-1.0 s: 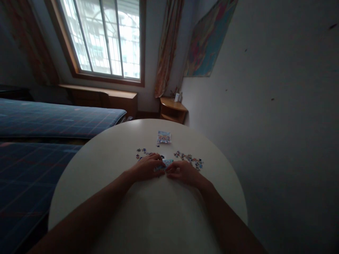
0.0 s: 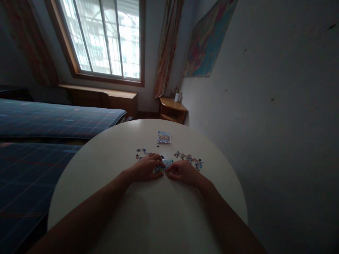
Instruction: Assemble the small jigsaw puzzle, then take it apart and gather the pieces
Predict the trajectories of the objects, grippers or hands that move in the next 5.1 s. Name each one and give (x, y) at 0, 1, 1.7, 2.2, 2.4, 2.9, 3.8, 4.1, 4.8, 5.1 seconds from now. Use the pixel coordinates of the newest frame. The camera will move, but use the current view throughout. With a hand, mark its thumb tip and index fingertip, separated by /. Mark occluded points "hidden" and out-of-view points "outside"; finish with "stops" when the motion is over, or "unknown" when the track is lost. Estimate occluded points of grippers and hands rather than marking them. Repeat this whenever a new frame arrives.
small jigsaw piece: hidden hidden (183, 159) (181, 162) (180, 162) (171, 160) (170, 160) stops
left hand: (161, 174)/(166, 169) (162, 175)/(166, 169) (162, 175)/(166, 168) (162, 174)/(166, 169) (162, 175)/(166, 168) (165, 167)/(166, 166) (166, 164)/(167, 165) (168, 163)/(167, 165) (167, 159)/(165, 163) (166, 160)/(165, 165)
right hand: (170, 176)/(167, 172) (181, 163)/(178, 161) (184, 161)/(185, 160) (182, 163)/(182, 162) (180, 164)/(180, 161) (173, 161)/(170, 157) (172, 161)/(169, 159) (171, 161)/(168, 157) stops

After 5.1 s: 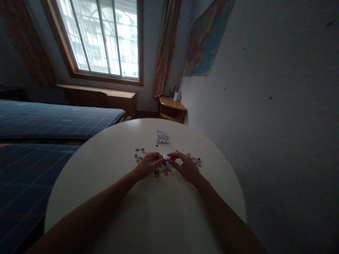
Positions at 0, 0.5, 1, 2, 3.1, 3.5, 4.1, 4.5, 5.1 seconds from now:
small jigsaw piece: (167, 160) (167, 161) (172, 165) (162, 170) (165, 170) hidden hidden hidden hidden
left hand: (165, 160)/(164, 164) (166, 160)/(165, 165) (157, 165)/(163, 160) (158, 168)/(163, 165) (160, 172)/(163, 163) (160, 172)/(163, 163) stops
right hand: (169, 161)/(167, 156) (169, 163)/(168, 159) (174, 168)/(173, 165) (163, 176)/(162, 172) (168, 175)/(165, 169) (171, 172)/(169, 166) (179, 163)/(178, 159) (183, 159)/(185, 152) (185, 163)/(188, 152)

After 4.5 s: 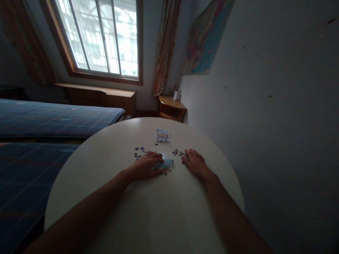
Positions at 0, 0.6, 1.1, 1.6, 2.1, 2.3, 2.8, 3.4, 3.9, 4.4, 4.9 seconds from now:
right hand: (183, 158)/(185, 151) (184, 162)/(187, 150) (187, 158)/(187, 155) (188, 159)/(188, 157) (188, 158)/(189, 155) (187, 156)/(188, 155) (184, 155)/(188, 152) (188, 153)/(189, 154) (184, 153)/(188, 154) (184, 153)/(186, 151) (184, 153)/(183, 151)

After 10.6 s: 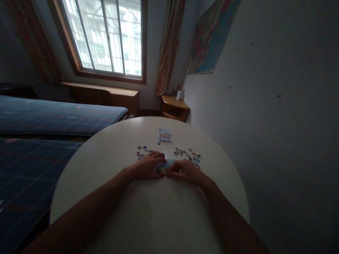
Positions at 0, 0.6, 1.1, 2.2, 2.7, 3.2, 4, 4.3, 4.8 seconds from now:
small jigsaw piece: hidden hidden hidden hidden hidden (191, 150) (189, 153) (188, 155) (179, 159)
right hand: (170, 175)/(170, 174) (169, 176)/(171, 177) (169, 177)/(172, 178) (169, 175)/(173, 175) (169, 175)/(171, 175) (176, 164)/(178, 165) (190, 155)/(189, 153) (188, 156)/(189, 154) (179, 159)/(177, 159)

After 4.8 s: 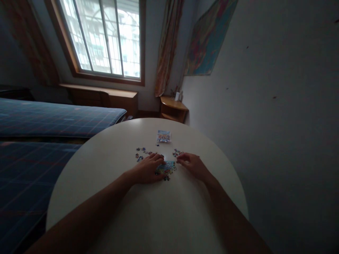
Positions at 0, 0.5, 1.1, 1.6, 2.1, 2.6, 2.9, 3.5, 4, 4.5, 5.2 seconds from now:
small jigsaw piece: (177, 160) (171, 167) (168, 168) (162, 169) (161, 171) (163, 170) (168, 169) (174, 168) (172, 167) (173, 171) (173, 172)
left hand: (165, 176)/(167, 166) (164, 176)/(167, 165) (161, 167)/(166, 165) (159, 169)/(163, 161) (160, 172)/(163, 163) (160, 174)/(162, 163) (161, 172)/(164, 164) (162, 175)/(165, 166) stops
right hand: (178, 160)/(176, 160) (171, 169)/(171, 169) (170, 170)/(168, 170) (168, 171)/(161, 171) (168, 173)/(160, 174) (166, 173)/(164, 173) (173, 170)/(168, 171) (177, 170)/(174, 170) (176, 170)/(172, 170) (175, 173)/(173, 170) (175, 175)/(175, 173)

